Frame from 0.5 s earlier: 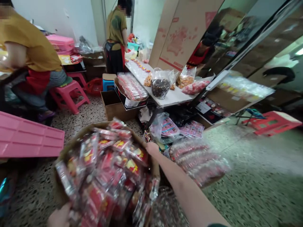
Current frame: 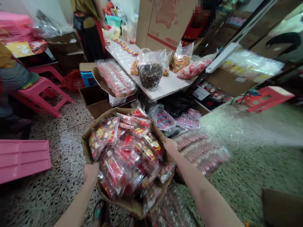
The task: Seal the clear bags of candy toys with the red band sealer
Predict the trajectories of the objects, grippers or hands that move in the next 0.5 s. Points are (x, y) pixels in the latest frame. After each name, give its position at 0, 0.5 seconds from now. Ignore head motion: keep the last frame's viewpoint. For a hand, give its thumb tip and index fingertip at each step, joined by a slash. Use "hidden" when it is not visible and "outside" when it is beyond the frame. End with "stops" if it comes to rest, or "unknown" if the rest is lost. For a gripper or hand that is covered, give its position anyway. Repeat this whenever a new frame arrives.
deep cardboard box of red snack packets: (128, 158) (120, 149)
left hand: (100, 160)/(96, 164) (97, 165)/(81, 157)
right hand: (163, 142)/(165, 142) (161, 173)/(173, 169)

